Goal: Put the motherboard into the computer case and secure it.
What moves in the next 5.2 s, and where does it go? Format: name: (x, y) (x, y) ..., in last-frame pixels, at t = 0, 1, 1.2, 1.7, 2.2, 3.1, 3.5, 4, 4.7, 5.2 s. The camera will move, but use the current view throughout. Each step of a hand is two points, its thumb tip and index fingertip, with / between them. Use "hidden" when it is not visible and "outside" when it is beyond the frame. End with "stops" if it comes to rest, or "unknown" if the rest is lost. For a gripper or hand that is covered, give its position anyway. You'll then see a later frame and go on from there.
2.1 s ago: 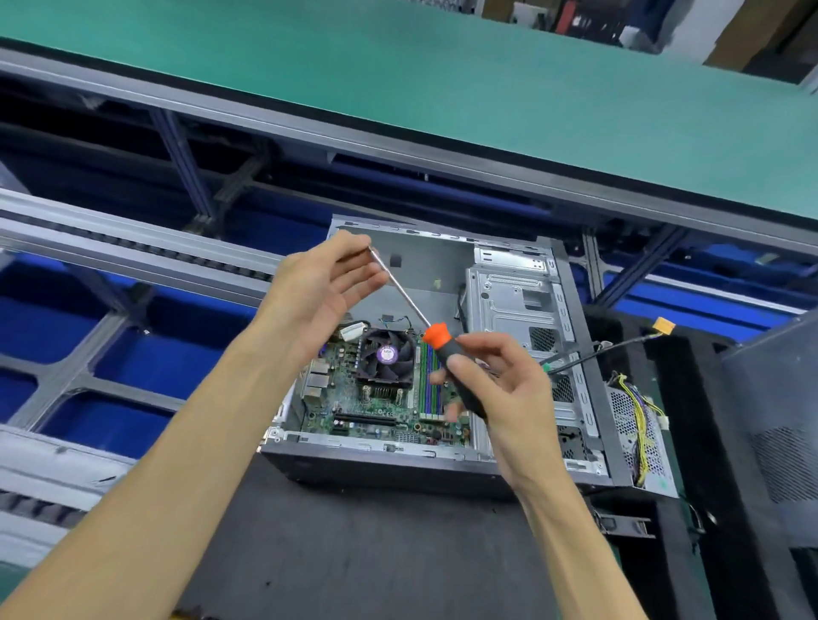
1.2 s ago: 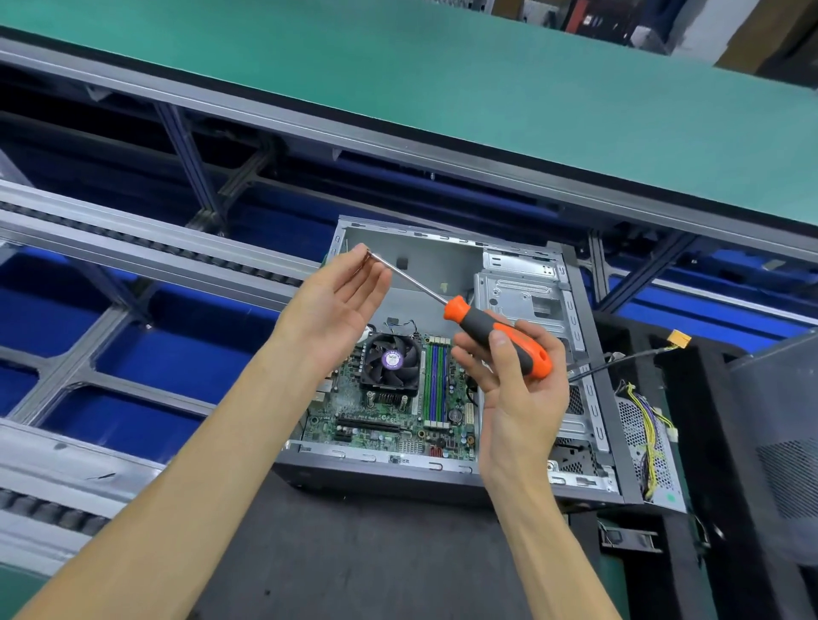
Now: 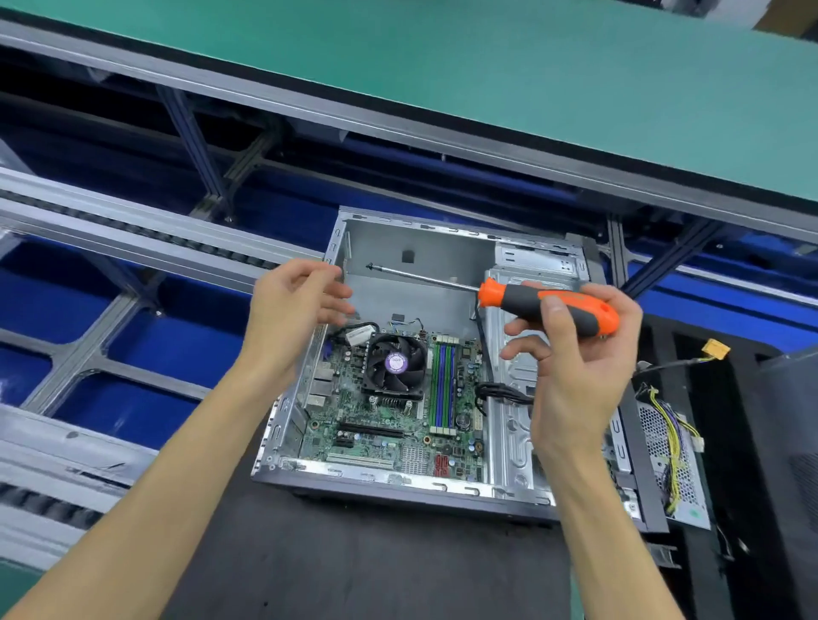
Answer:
orange and black screwdriver: (498, 295) (337, 392) (335, 396) (325, 404) (304, 407) (316, 410) (314, 392) (315, 400) (314, 407) (307, 405)
left hand: (332, 275)/(341, 274) (324, 303)/(331, 303) (324, 303)/(332, 304) (326, 305)/(334, 306) (317, 312)/(327, 318) (345, 390)/(323, 381) (336, 395)/(330, 381) (346, 397)/(305, 381) (352, 406)/(290, 398) (355, 413)/(315, 389)
right hand: (551, 298)/(580, 289) (325, 399)/(329, 370) (325, 406)/(326, 377) (308, 421)/(307, 389) (281, 432)/(292, 408) (330, 417)/(298, 400) (308, 423)/(305, 398) (320, 430)/(306, 398) (334, 419)/(290, 390) (312, 438)/(308, 412)

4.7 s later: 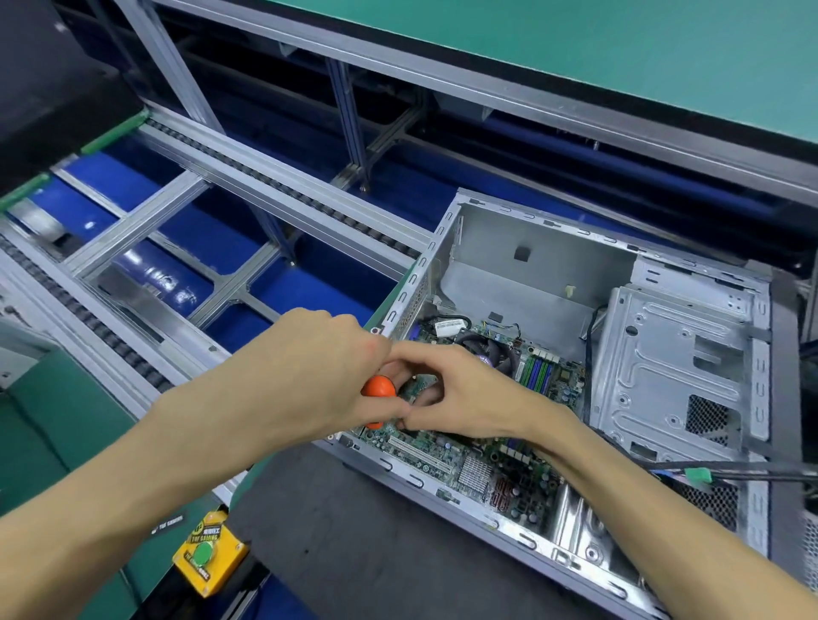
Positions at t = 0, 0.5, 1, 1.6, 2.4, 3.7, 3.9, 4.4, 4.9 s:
orange and black screwdriver: (377, 394) (372, 389) (368, 390) (368, 391) (366, 393) (366, 391) (370, 381) (439, 360) (610, 584)
left hand: (414, 405)/(355, 379) (413, 415)/(381, 376) (389, 399)/(365, 392) (400, 410)/(396, 378) (404, 407)/(368, 378) (390, 407)/(372, 385) (394, 400)/(382, 379) (402, 384)/(398, 342) (430, 511)/(440, 527)
right hand: (396, 410)/(361, 370) (371, 422)/(374, 395) (359, 428)/(355, 401) (363, 418)/(368, 398) (362, 426)/(355, 399) (360, 428)/(355, 402) (357, 422)/(361, 394) (401, 402)/(417, 349) outside

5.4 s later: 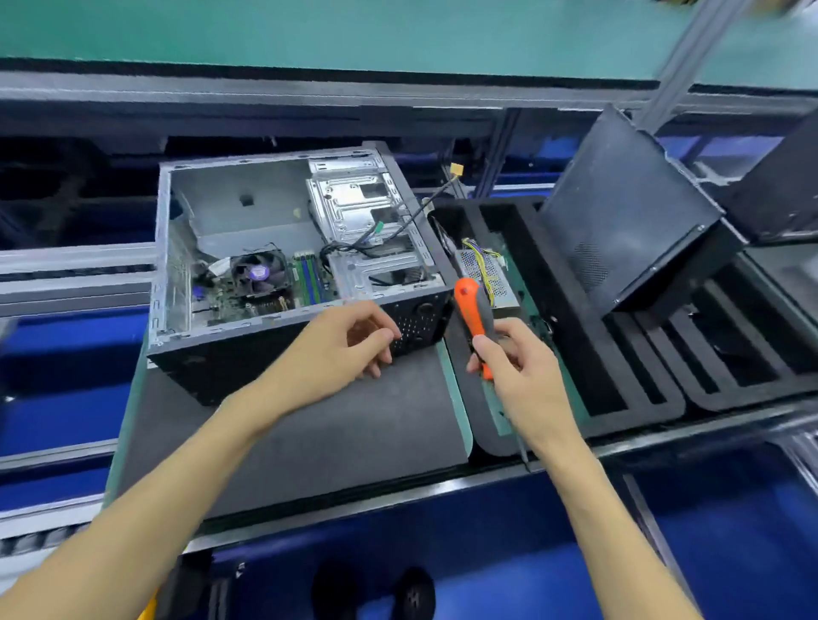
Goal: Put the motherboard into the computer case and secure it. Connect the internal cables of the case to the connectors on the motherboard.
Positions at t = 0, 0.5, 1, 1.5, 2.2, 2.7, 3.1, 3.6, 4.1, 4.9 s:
orange and black screwdriver: (483, 343) (467, 384) (456, 394) (462, 396) stops
open computer case with motherboard: (297, 262) (297, 262) (297, 262) (297, 262) (300, 262) (288, 248) (285, 246) (281, 244) (281, 247) (279, 261)
left hand: (386, 332)/(394, 339) (416, 386)/(423, 394) (413, 387)/(417, 396) (385, 328)/(387, 336) (199, 225)/(209, 221) (216, 225)/(198, 271) (229, 239)/(212, 278) (300, 267)/(283, 299) (256, 251)/(222, 287) (284, 290)/(266, 317)
right hand: (475, 337)/(472, 341) (459, 386)/(476, 387) (452, 377)/(474, 375) (428, 318)/(423, 349) (330, 301)/(407, 314) (350, 274)/(414, 277) (367, 236)/(414, 228) (370, 207)/(381, 186) (359, 202)/(358, 185) (378, 214)/(352, 192)

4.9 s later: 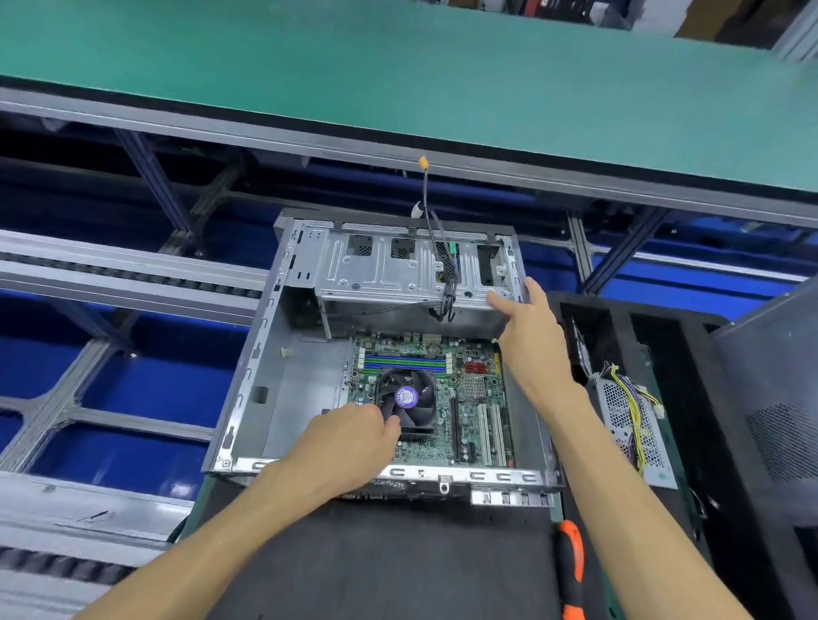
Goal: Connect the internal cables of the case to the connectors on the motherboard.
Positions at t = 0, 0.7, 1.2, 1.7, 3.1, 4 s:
black cable bundle with coloured connectors: (442, 252) (444, 258) (455, 264) (445, 268) (453, 266) (445, 278)
thin black cable with white label: hidden (430, 219) (455, 213) (398, 244) (405, 313) (414, 302)
left hand: (394, 411)/(367, 443) (437, 303)/(438, 277) (460, 288)/(458, 272) (451, 262)/(448, 253) (424, 241)/(405, 281) (402, 222)/(399, 240)
right hand: (522, 332)/(495, 295) (443, 274)/(453, 286) (468, 268)/(468, 278) (460, 266)/(474, 264) (448, 269)/(447, 262) (473, 252)/(449, 260)

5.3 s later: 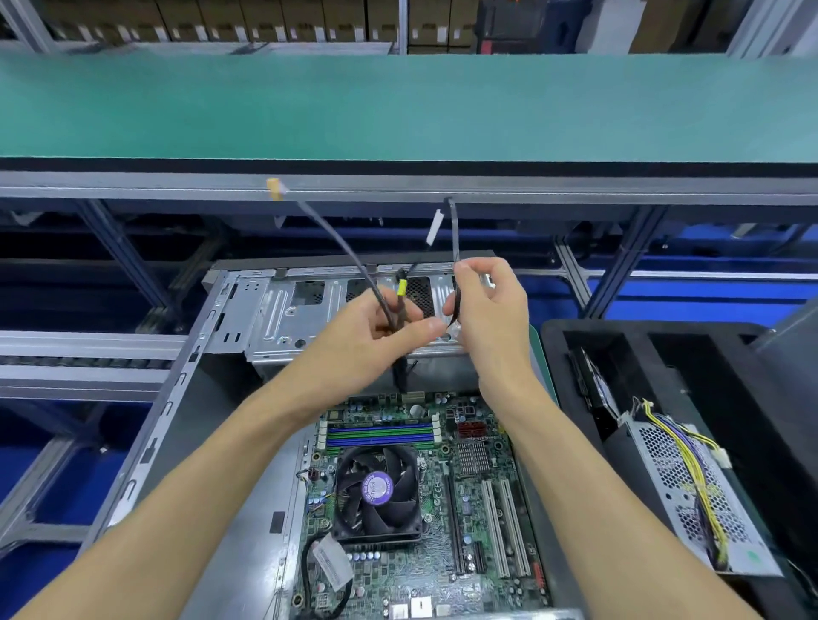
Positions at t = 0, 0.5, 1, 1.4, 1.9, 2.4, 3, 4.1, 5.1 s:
black cable bundle with coloured connectors: (390, 313) (344, 409) (381, 454) (410, 481) stops
thin black cable with white label: (455, 262) (450, 272) (429, 281) (399, 316) (310, 340) (310, 334) (308, 342) (341, 367) (307, 434)
left hand: (441, 322)/(425, 326) (357, 450)/(424, 454) (432, 450)/(441, 469) (377, 284)/(358, 338) (339, 281)/(356, 261) (360, 317)/(353, 308) (364, 325)/(355, 320) (397, 297)/(400, 279) (491, 402)/(480, 390)
right hand: (463, 266)/(455, 270) (457, 279)/(447, 281) (435, 284)/(434, 297) (406, 312)/(417, 332) (433, 293)/(430, 280) (410, 275)/(398, 267) (390, 295)/(373, 275) (405, 286)/(407, 261) (514, 352)/(513, 321)

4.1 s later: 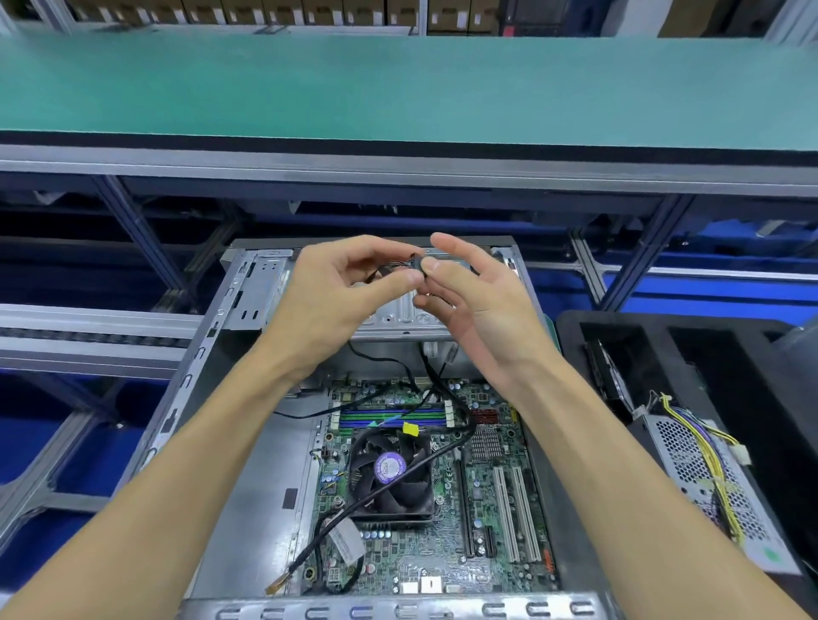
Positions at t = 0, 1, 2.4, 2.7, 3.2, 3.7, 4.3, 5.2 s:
thin black cable with white label: (358, 345) (320, 414) (279, 393) (273, 402) (400, 363) (394, 360) (402, 365) (401, 358)
left hand: (416, 277)/(420, 259) (504, 390)/(494, 378) (510, 380)/(505, 375) (502, 370)/(502, 364) (503, 367)/(511, 362) (502, 382)/(495, 363) (514, 381)/(520, 370) (517, 381)/(520, 366)
right hand: (425, 266)/(427, 241) (532, 338)/(532, 307) (533, 342)/(533, 309) (534, 341)/(536, 311) (534, 339)/(533, 310) (525, 317)/(532, 318) (520, 302)/(532, 316) (521, 303)/(533, 314)

